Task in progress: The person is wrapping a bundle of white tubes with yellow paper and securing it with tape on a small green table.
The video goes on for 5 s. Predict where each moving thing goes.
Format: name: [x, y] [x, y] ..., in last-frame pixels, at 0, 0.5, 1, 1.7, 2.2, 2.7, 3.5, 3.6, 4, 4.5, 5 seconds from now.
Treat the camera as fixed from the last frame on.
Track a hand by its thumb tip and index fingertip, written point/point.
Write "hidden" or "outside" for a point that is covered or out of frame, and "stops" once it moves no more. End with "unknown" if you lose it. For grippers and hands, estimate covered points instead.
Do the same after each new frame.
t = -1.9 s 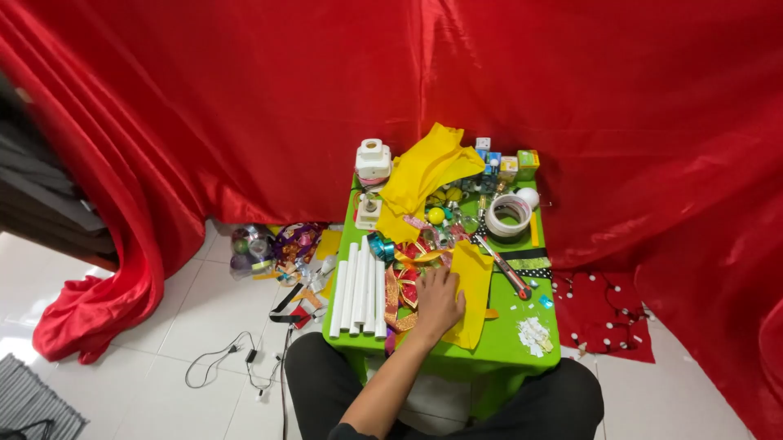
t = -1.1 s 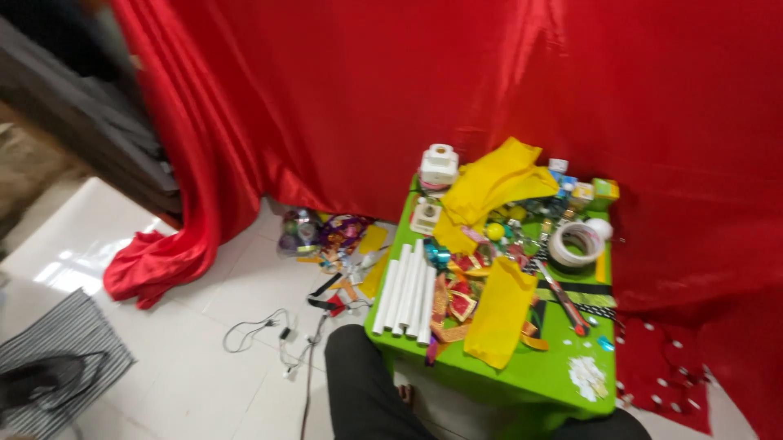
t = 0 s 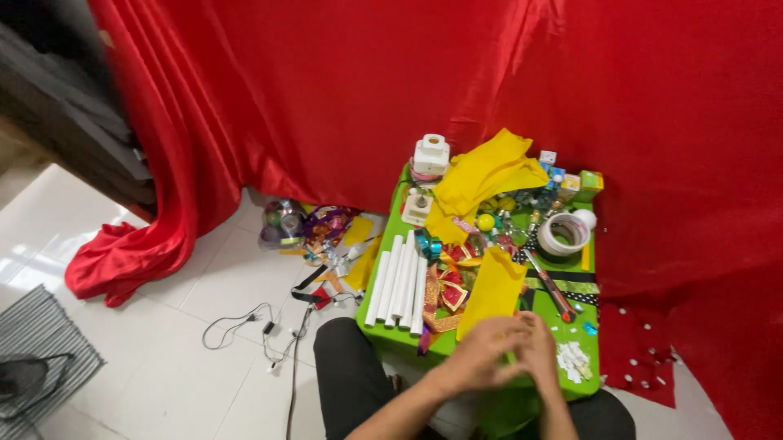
yellow paper sheet: [492, 293] [502, 298] [513, 352] [464, 320] [474, 324] [480, 322] [488, 328] [491, 330] [496, 325] [472, 318] [492, 338]
left hand: [518, 366]/[527, 350] [489, 308]/[473, 274] [481, 332]/[476, 319] [415, 299]/[414, 300] [413, 303]/[409, 301] [414, 305]/[407, 315] [422, 319]/[427, 296] [426, 323]/[430, 300] [428, 313]/[433, 290] [431, 330]/[428, 304] [454, 377]/[450, 343]
right hand: [508, 330]/[519, 318] [513, 316]/[517, 312] [544, 357]/[538, 347] [495, 343]/[517, 317] [536, 338]/[542, 328] [547, 328]/[544, 322] [562, 329]/[560, 324] [565, 334]/[562, 330] [573, 331]/[571, 326] [522, 343]/[532, 335] [495, 345]/[489, 335]

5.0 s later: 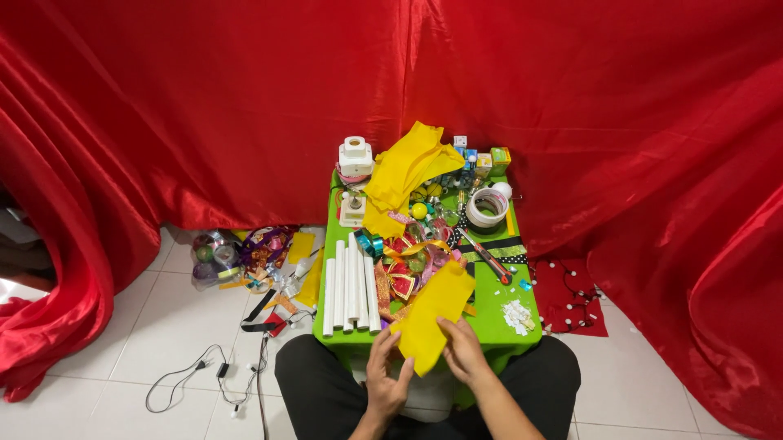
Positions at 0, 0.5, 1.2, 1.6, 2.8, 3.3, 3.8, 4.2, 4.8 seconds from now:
yellow paper sheet: [433, 314] [420, 369] [406, 320] [421, 317] [429, 347] [431, 347] [429, 314] [432, 309] [431, 303]
left hand: [410, 362]/[399, 331] [383, 337]/[393, 333] [335, 319]/[350, 314] [352, 324]/[357, 314] [362, 337]/[366, 327] [361, 322]/[367, 327] [358, 292]/[369, 299] [358, 287]/[369, 292] [359, 322]/[362, 318]
right hand: [441, 322]/[435, 314] [426, 370]/[425, 368] [467, 313]/[461, 307] [481, 306]/[477, 301] [486, 339]/[480, 335] [487, 334]/[483, 330] [498, 297]/[489, 299] [503, 294]/[491, 295] [509, 320]/[507, 322]

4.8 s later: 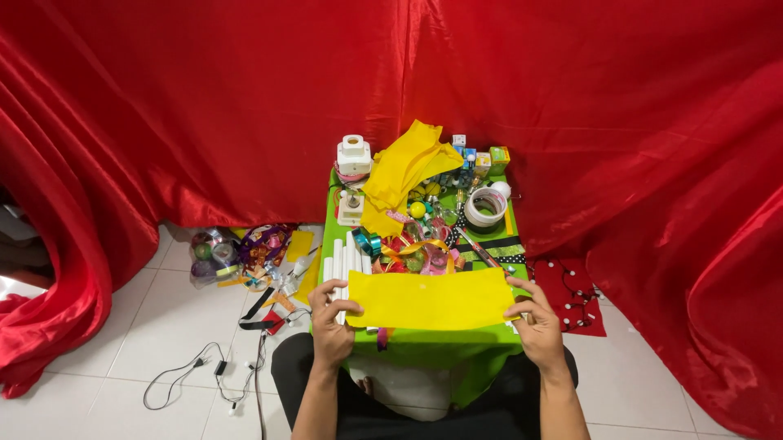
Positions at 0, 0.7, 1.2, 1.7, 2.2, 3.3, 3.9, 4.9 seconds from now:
yellow paper sheet: [428, 299] [419, 341] [439, 314] [435, 322] stops
white tube: [350, 254] [350, 254] [350, 254] [350, 254] [340, 270] [491, 313] [471, 315] [349, 268]
left hand: [357, 318]/[360, 314] [358, 355]/[365, 351] [366, 334]/[378, 332] [354, 309]/[358, 302] [349, 295]/[337, 278] [401, 316]/[397, 297] [363, 317]/[363, 306] [358, 275]/[343, 281]
right hand: [506, 317]/[505, 320] [471, 332]/[453, 327] [494, 306]/[490, 295] [485, 313]/[489, 300] [482, 311]/[489, 293] [494, 315]/[482, 302] [474, 324]/[469, 306] [470, 337]/[469, 326]

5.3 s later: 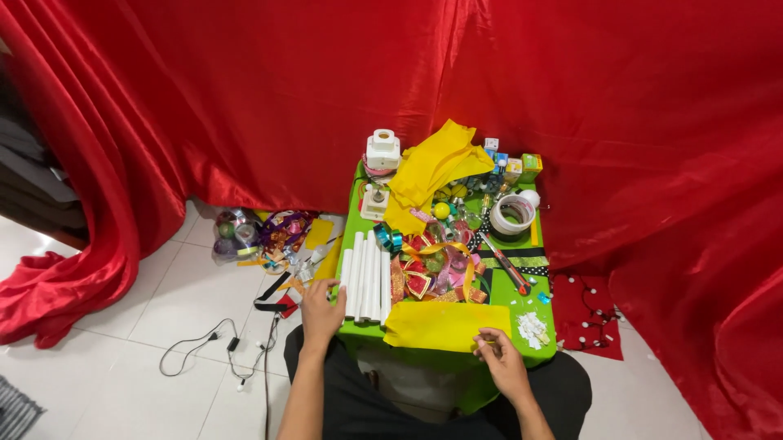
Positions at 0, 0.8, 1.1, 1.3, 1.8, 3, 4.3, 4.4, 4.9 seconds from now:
yellow paper sheet: [447, 326] [447, 326] [447, 326] [447, 326] [447, 326] [450, 325] [444, 341] [444, 345] [444, 324]
white tube: [355, 275] [355, 275] [355, 275] [361, 269] [351, 269] [522, 361] [501, 375] [498, 378] [520, 376]
left hand: [344, 290]/[339, 284] [346, 316]/[350, 298] [346, 313]/[348, 296] [338, 307]/[337, 293] [328, 302]/[326, 293] [388, 337]/[386, 325] [421, 352]/[426, 370] [425, 357]/[454, 385] [394, 323]/[402, 314]
right hand: [481, 344]/[479, 334] [473, 345]/[470, 334] [473, 346]/[470, 334] [473, 346]/[469, 334] [468, 345]/[465, 334] [534, 328]/[527, 323] [496, 352]/[489, 339] [493, 355]/[484, 339] [514, 347]/[514, 329]

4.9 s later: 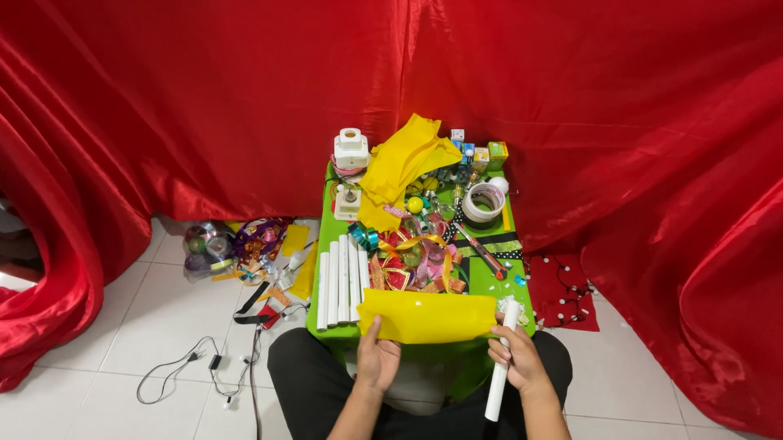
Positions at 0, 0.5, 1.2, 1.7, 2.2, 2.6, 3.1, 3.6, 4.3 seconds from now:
yellow paper sheet: [427, 317] [417, 314] [427, 290] [417, 295] stops
white tube: [502, 359] [493, 348] [503, 316] [485, 336] [422, 332] [421, 329] [423, 317] [423, 310] [414, 310]
left hand: [377, 321]/[385, 310] [371, 318]/[366, 311] [369, 299]/[366, 302] [355, 298]/[357, 287] [413, 341]/[410, 313] [400, 330]/[396, 313] [395, 329]/[392, 314] [397, 326]/[392, 306] [400, 320]/[400, 303]
right hand: [497, 332]/[496, 315] [479, 322]/[479, 312] [498, 289]/[499, 282] [490, 303]/[488, 297] [437, 348]/[418, 316] [435, 346]/[432, 328] [452, 325]/[448, 311] [454, 318]/[451, 303] [442, 316]/[443, 301]

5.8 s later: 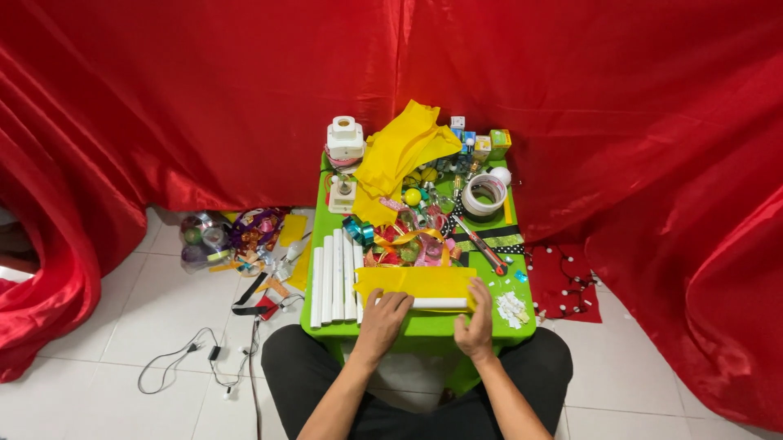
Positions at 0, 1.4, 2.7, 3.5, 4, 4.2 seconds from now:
right hand: [462, 315]/[467, 286] [467, 307]/[495, 284] [479, 300]/[478, 279] [485, 295]/[480, 297] [486, 297]/[493, 286] [475, 306]/[492, 286]

